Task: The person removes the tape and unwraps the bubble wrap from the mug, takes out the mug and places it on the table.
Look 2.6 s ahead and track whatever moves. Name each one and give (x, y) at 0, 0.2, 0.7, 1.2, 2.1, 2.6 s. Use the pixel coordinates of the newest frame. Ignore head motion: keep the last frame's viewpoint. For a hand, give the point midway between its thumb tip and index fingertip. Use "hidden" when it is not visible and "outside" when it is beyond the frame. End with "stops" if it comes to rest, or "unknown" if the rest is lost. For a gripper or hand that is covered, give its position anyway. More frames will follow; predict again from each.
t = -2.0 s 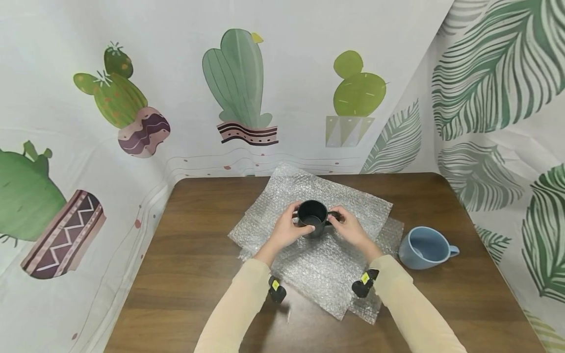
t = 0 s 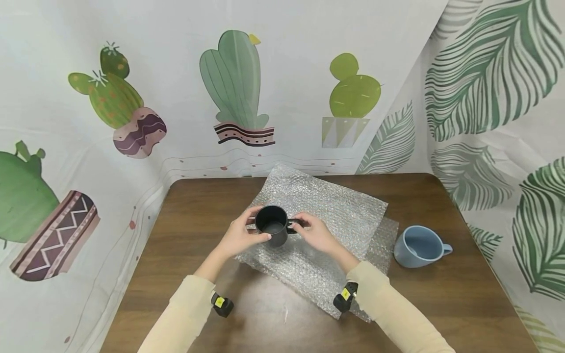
black mug: (272, 225) (265, 228) (247, 238) (232, 246) (210, 254) (208, 256)
left hand: (269, 222) (262, 226) (243, 237) (226, 245) (203, 253) (201, 256)
right hand: (293, 224) (287, 227) (269, 237) (253, 243) (231, 249) (228, 253)

